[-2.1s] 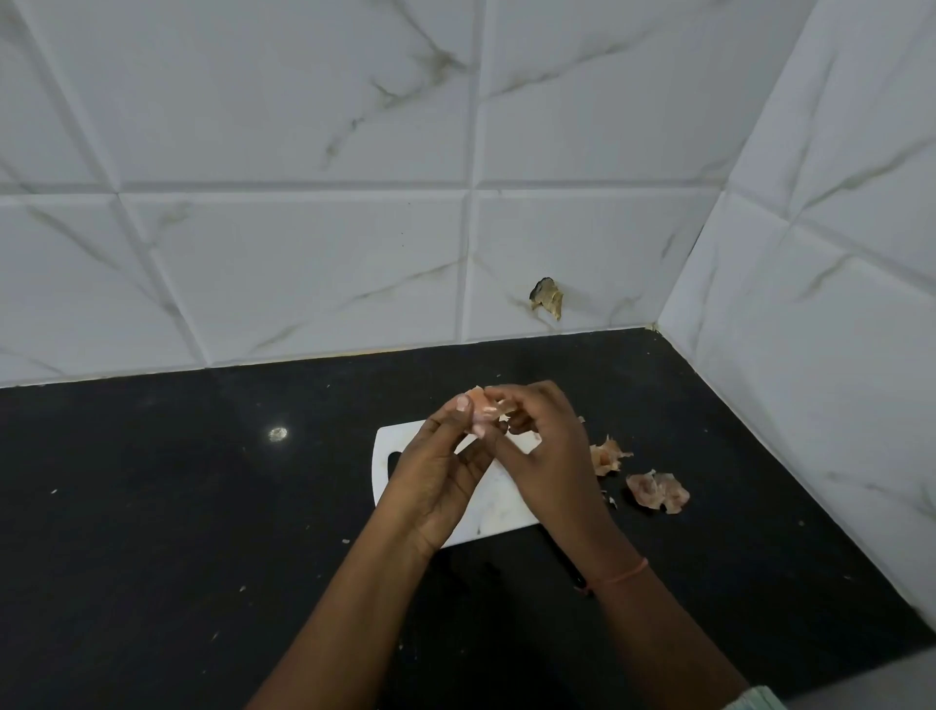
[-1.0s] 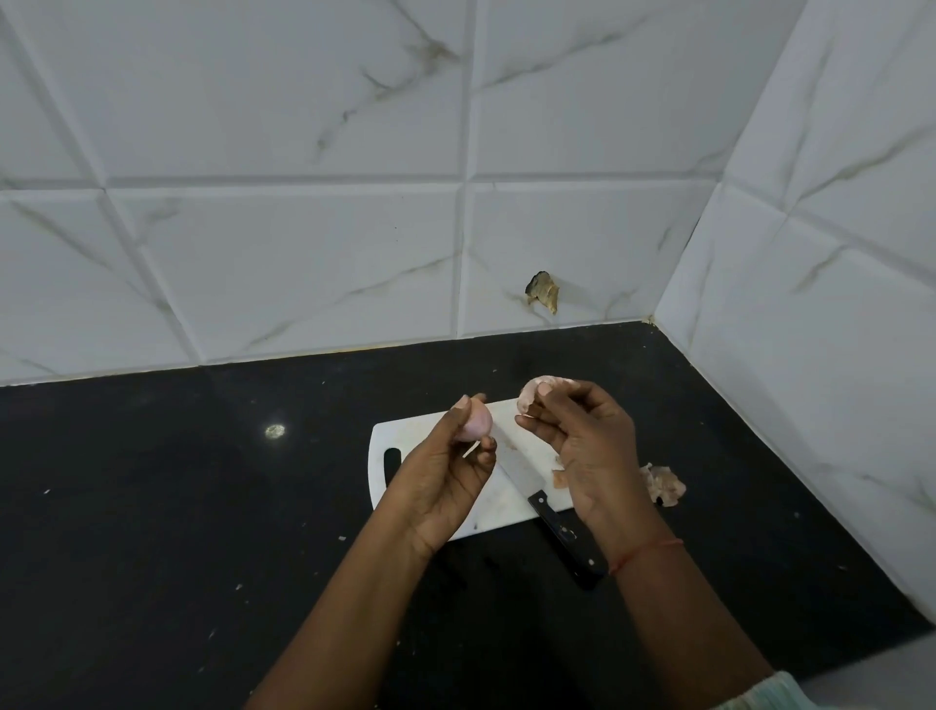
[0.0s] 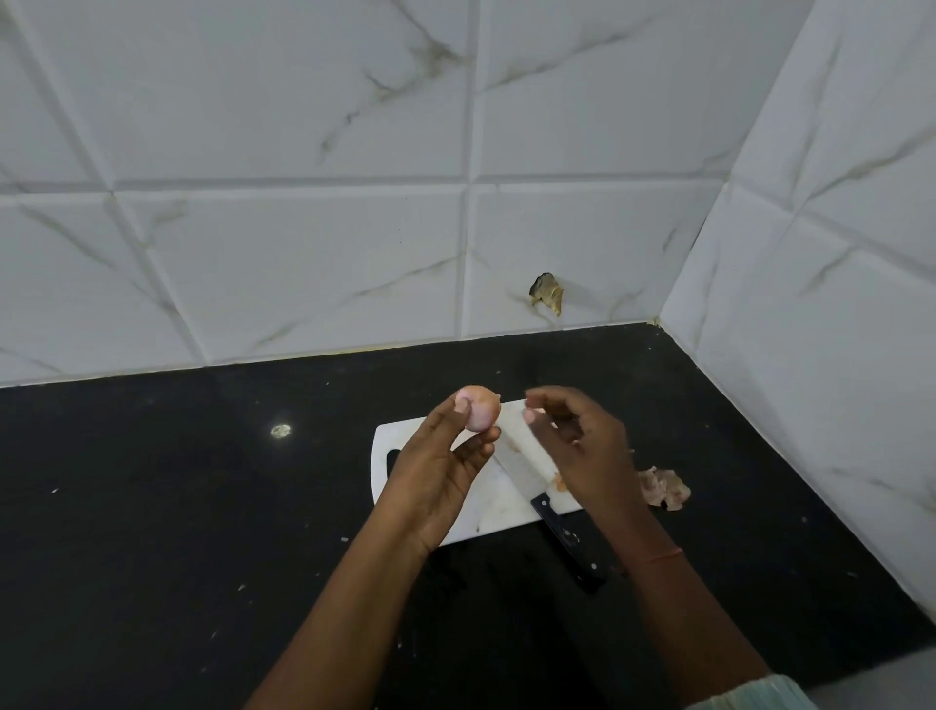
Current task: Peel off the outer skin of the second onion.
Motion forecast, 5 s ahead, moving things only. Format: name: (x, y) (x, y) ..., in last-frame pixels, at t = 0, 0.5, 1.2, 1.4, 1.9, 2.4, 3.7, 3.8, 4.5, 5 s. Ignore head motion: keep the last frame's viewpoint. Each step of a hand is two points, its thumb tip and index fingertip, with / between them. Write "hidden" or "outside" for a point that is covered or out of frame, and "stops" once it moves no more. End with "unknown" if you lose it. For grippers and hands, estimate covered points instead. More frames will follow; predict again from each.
left hand: (466, 399)/(483, 396) (472, 405)/(479, 384) (471, 405)/(480, 387) (471, 406)/(477, 387) (471, 407)/(469, 390) (477, 405)/(477, 392) (471, 406)/(480, 386) (470, 406)/(478, 386) (464, 403)/(476, 381) (466, 402)/(475, 376)
right hand: (532, 413)/(530, 394) (488, 413)/(496, 395) (490, 412)/(500, 404) (500, 412)/(505, 408) (500, 409)/(495, 397) (493, 410)/(502, 408) (500, 411)/(501, 406) (497, 413)/(497, 404) (497, 408)/(500, 397) (498, 405)/(500, 403)

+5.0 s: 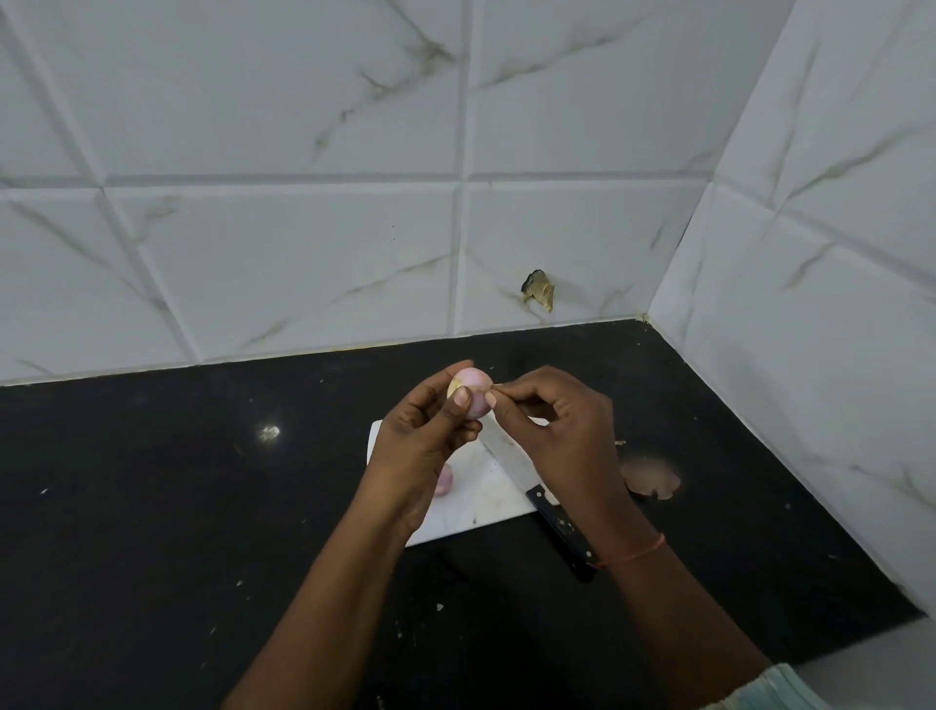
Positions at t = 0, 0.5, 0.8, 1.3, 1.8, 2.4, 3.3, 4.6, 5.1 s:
small pink onion: (471, 391) (470, 393) (469, 392) (467, 390) (471, 391) (469, 391) (471, 398) (466, 418) (466, 421)
left hand: (466, 392)/(473, 368) (470, 395)/(474, 371) (466, 392)/(473, 369) (465, 393)/(473, 371) (464, 391)/(471, 368) (479, 401)/(471, 373) (477, 405)/(466, 362) (473, 444)/(471, 380) (466, 425)/(461, 386)
right hand: (496, 395)/(498, 394) (498, 395)/(501, 400) (484, 397)/(494, 384) (493, 392)/(496, 398) (513, 378)/(498, 375) (496, 389)/(497, 387) (496, 387)/(498, 385) (524, 370)/(516, 370) (533, 366)/(519, 378)

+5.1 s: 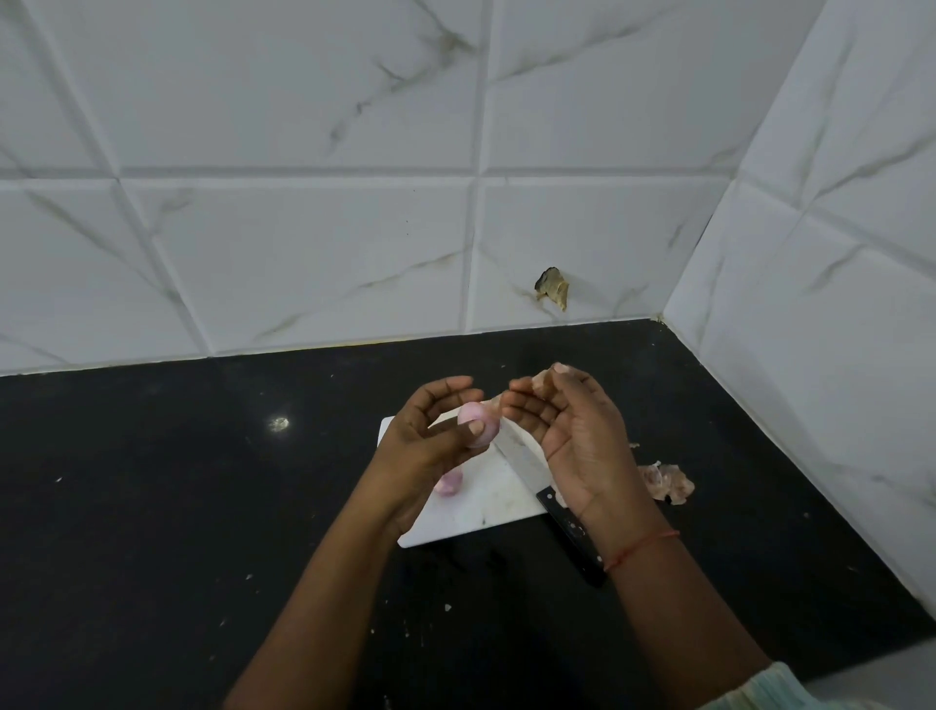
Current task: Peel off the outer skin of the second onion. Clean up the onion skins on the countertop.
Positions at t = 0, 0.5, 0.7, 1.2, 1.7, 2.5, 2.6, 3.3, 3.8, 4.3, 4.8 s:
small pink onion: (478, 422) (467, 420) (465, 426) (453, 395) (460, 409) (470, 409) (475, 412) (472, 416) (477, 411) (407, 423) (429, 441)
black-handled kitchen knife: (546, 496) (546, 496) (546, 496) (546, 496) (546, 496) (546, 496) (546, 496) (546, 496) (546, 496) (546, 496) (535, 460)
left hand: (479, 426)/(474, 387) (468, 437)/(476, 390) (467, 445)/(477, 392) (424, 380)/(480, 393) (442, 392)/(494, 391) (456, 376)/(497, 411) (469, 386)/(493, 436) (461, 389)/(504, 426) (471, 403)/(497, 402) (428, 432)/(401, 404) (448, 453)/(432, 430)
right hand: (549, 368)/(534, 380) (537, 373)/(558, 339) (511, 405)/(527, 356) (538, 376)/(540, 375) (556, 415)/(549, 408) (495, 402)/(491, 402) (502, 401)/(496, 402) (585, 362)/(581, 388) (612, 390)/(622, 393) (600, 420)/(591, 411) (553, 513)/(547, 476)

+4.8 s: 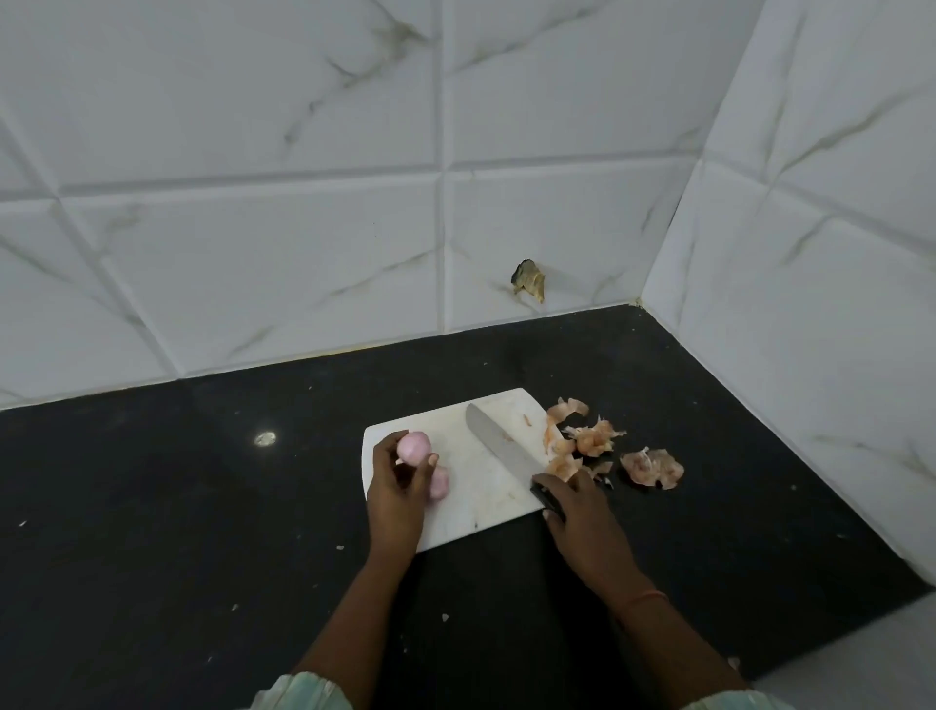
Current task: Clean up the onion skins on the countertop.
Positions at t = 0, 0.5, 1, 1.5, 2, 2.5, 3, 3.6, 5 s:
black-handled kitchen knife: (521, 461) (605, 415) (539, 451) (520, 455) (512, 419) (541, 452) (541, 453) (559, 443) (545, 442)
left hand: (434, 458)/(415, 436) (430, 458)/(414, 439) (419, 458)/(402, 438) (436, 438)/(423, 424) (483, 385)/(487, 391) (513, 414)/(518, 418) (515, 405)/(516, 407) (527, 402)/(528, 404) (511, 398)/(514, 403)
right hand: (545, 510)/(537, 472) (615, 455)/(620, 430) (557, 492)/(557, 455) (545, 498)/(543, 462) (519, 483)/(525, 446) (538, 363)/(535, 354) (629, 407)/(623, 404) (627, 413)/(629, 414) (622, 415)/(624, 403)

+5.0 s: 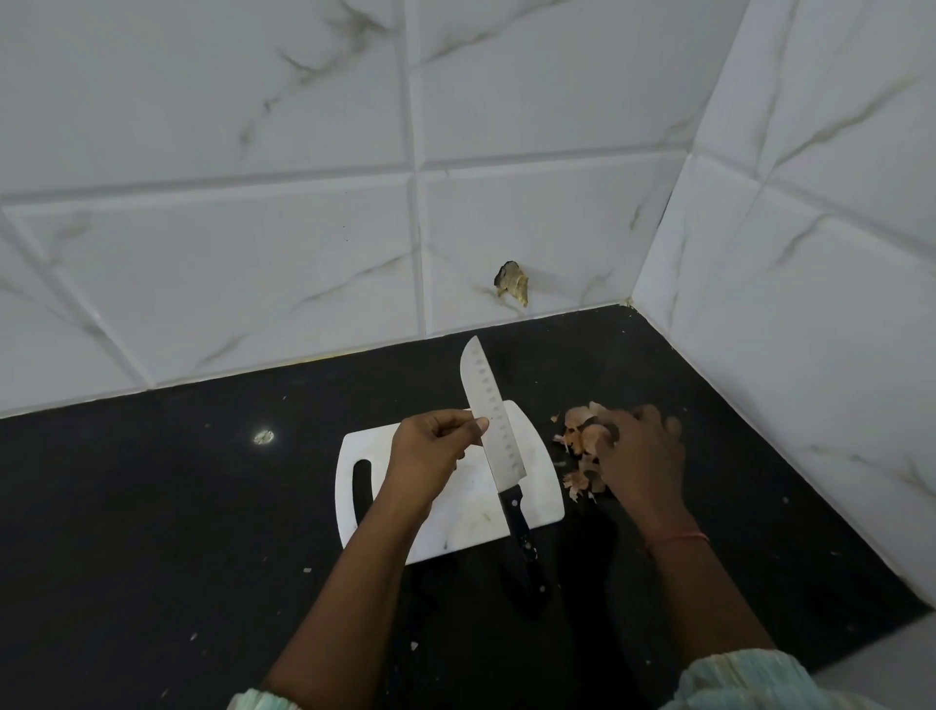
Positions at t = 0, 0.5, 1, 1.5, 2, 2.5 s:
black-handled kitchen knife: (506, 473) (501, 463) (491, 453) (490, 465) (497, 488) (497, 488)
left hand: (482, 414)/(486, 420) (473, 408)/(476, 413) (422, 439)/(432, 418) (492, 511)/(512, 471) (475, 519)/(509, 478) (497, 479)/(505, 440)
right hand: (603, 428)/(607, 415) (512, 456)/(509, 460) (509, 477)/(510, 460) (513, 515)/(521, 502) (556, 581)/(549, 540) (607, 483)/(614, 469)

